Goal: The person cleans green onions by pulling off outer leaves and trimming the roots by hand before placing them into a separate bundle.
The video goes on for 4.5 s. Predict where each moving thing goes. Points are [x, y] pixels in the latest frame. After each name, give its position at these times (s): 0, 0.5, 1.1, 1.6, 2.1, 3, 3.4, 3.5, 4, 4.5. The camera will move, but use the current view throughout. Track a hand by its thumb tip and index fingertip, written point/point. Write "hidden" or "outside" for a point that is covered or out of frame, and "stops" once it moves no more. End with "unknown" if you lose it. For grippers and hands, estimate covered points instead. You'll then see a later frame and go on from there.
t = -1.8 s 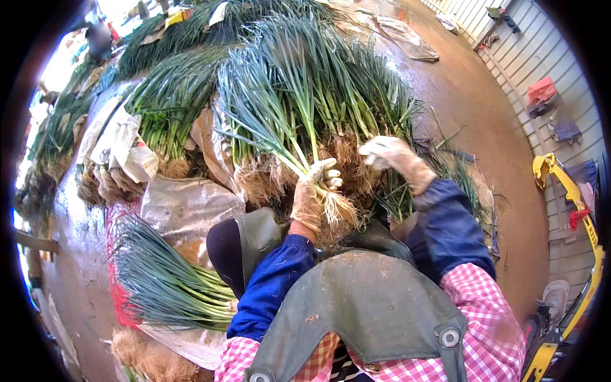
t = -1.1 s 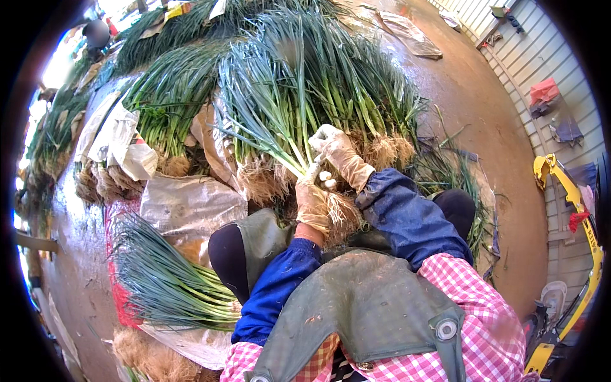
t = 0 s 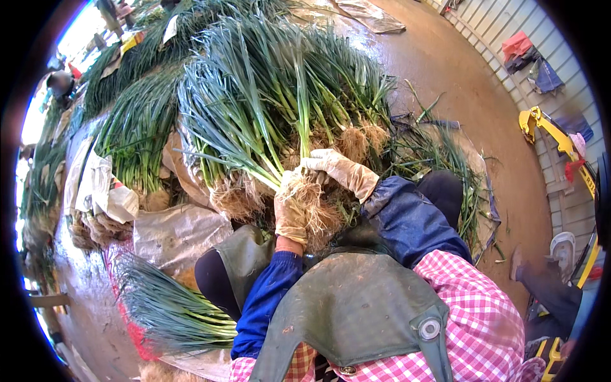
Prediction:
bunch of green onions: [260, 160] [261, 163] [260, 162] [262, 168] [261, 166] [272, 156] [258, 163] stops
left hand: [308, 177]/[308, 171] [302, 179]/[309, 176] [294, 179]/[307, 173] [294, 177]/[299, 173] [298, 175]/[303, 169] [301, 175]/[307, 171] [293, 177]/[296, 170] [292, 178]/[296, 171] [301, 183]/[309, 173] [281, 184]/[294, 172]
right hand: [304, 160]/[302, 164] [304, 154]/[304, 156] [311, 112]/[322, 113] [303, 133]/[304, 139] [351, 122]/[342, 129] [306, 143]/[310, 140] [308, 182]/[300, 182] [323, 162]/[311, 159] [304, 117]/[295, 122] [304, 162]/[306, 174]

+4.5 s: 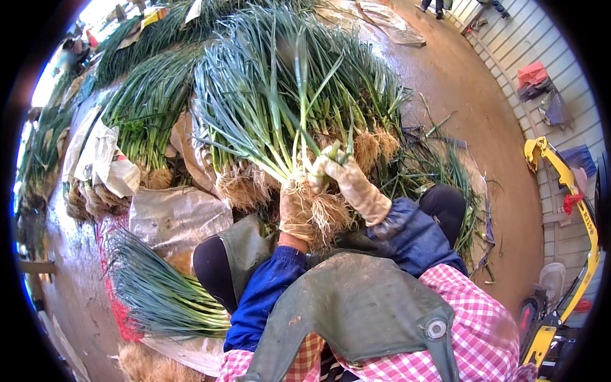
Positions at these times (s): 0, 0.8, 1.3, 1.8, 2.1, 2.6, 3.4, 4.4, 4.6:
bunch of green onions: [272, 155] [272, 154] [281, 153] [262, 135] [266, 148] [279, 150] [259, 152] [272, 149] [270, 140]
left hand: [290, 178]/[305, 167] [293, 170]/[305, 168] [311, 173]/[321, 169] [288, 160]/[297, 148] [305, 169]/[309, 167] [310, 175]/[313, 175] [305, 182]/[306, 179] [305, 176]/[312, 165] [302, 167]/[307, 163]
right hand: [319, 159]/[319, 171] [333, 161]/[331, 157] [318, 194]/[320, 191] [341, 142]/[346, 136] [322, 120]/[321, 125] [298, 124]/[302, 129] [326, 155]/[326, 162] [376, 171]/[371, 173] [433, 168]/[435, 163]

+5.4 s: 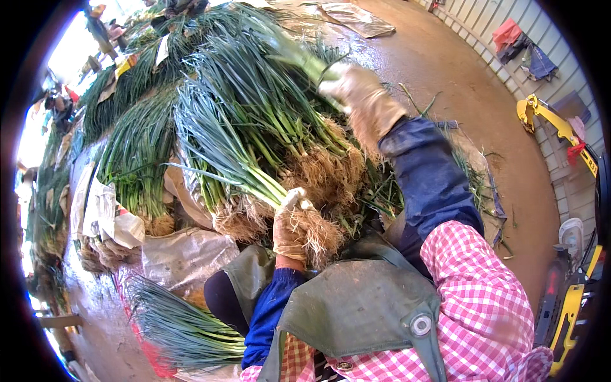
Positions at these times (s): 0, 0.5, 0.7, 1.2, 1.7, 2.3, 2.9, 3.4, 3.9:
bunch of green onions: [250, 177] [260, 182] [263, 180] [256, 184] [272, 179] [266, 178] [273, 179] [265, 184] [267, 188]
small clump of green onions: [310, 67] [297, 140] [305, 139] [315, 112] [312, 134] [300, 145] hidden hidden hidden
left hand: [296, 195]/[300, 192] [298, 191]/[305, 183] [303, 192]/[309, 186] [301, 192]/[306, 185] [308, 196]/[313, 187] [312, 201]/[316, 190] [320, 195]/[323, 197] [312, 197]/[314, 192] [309, 200]/[311, 193]
right hand: [320, 89]/[321, 86] [300, 167]/[297, 167] [310, 164]/[307, 166] [330, 123]/[324, 126] [314, 162]/[316, 164] [327, 131]/[328, 135] [302, 156]/[306, 153] [443, 79]/[426, 80] [344, 139]/[348, 142]

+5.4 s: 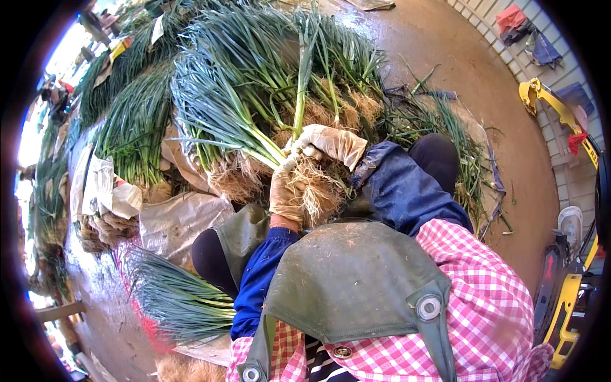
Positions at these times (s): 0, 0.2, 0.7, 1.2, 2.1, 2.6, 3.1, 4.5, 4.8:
bunch of green onions: [263, 145] [261, 142] [260, 136] [253, 140] [257, 136] [263, 137] [256, 142] [253, 137] [266, 133]
left hand: [295, 156]/[300, 147] [291, 156]/[299, 148] [289, 160]/[299, 150] [285, 162]/[293, 151] [296, 152]/[301, 145] [296, 157]/[299, 155] [298, 157]/[300, 152] [297, 167]/[302, 161] [309, 158]/[316, 152]
right hand: [296, 145]/[288, 151] [294, 140]/[285, 139] [295, 126]/[281, 137] [284, 140]/[278, 145] [475, 131]/[477, 128] [295, 130]/[297, 138] [335, 196]/[333, 187] [270, 128]/[279, 123] [347, 97]/[359, 90]

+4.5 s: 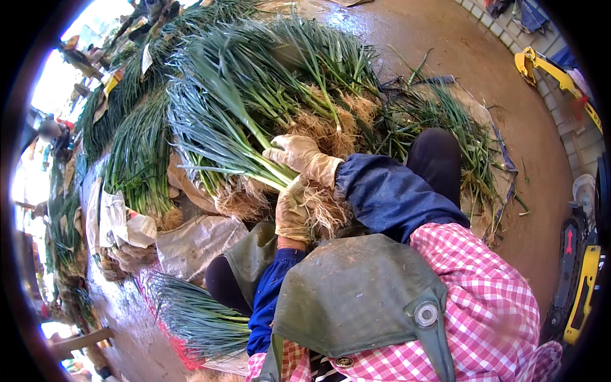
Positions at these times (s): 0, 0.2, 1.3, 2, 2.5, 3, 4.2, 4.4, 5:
bunch of green onions: [253, 158] [265, 152] [264, 161] [278, 154] [253, 160] [232, 164] [257, 165] stops
left hand: [300, 182]/[304, 175] [311, 172]/[317, 165] [300, 172]/[305, 169] [290, 181]/[295, 172] [292, 170]/[293, 168] [278, 175]/[277, 164] [294, 171]/[296, 162] [291, 174]/[291, 164] [290, 169]/[294, 159]
right hand: [268, 147]/[277, 140] [340, 103]/[352, 94] [293, 118]/[291, 124] [286, 193]/[299, 203] [328, 198]/[333, 209] [374, 99]/[379, 89] [286, 151]/[286, 152] [291, 140]/[295, 141] [264, 132]/[271, 135]

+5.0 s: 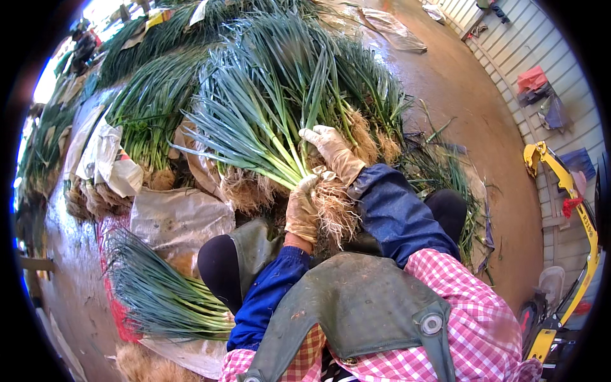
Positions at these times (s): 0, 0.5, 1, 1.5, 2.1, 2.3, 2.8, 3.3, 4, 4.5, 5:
bunch of green onions: [277, 160] [273, 164] [267, 163] [273, 161] [270, 165] [272, 162] [279, 159] [279, 163] [266, 151] [272, 160] [272, 159]
left hand: [308, 180]/[316, 171] [304, 177]/[309, 170] [304, 177]/[309, 171] [304, 176]/[306, 169] [306, 178]/[307, 172] [302, 179]/[302, 175] [315, 180]/[314, 176] [313, 181]/[313, 180] [290, 175]/[298, 167] [297, 172]/[303, 170] [305, 176]/[305, 168]
right hand: [296, 134]/[299, 140] [317, 163]/[312, 163] [375, 143]/[364, 149] [296, 170]/[305, 168] [310, 164]/[307, 159] [326, 195]/[324, 192] [309, 118]/[324, 114] [297, 118]/[298, 118] [269, 190]/[267, 188] [305, 155]/[303, 146] [308, 168]/[305, 168]

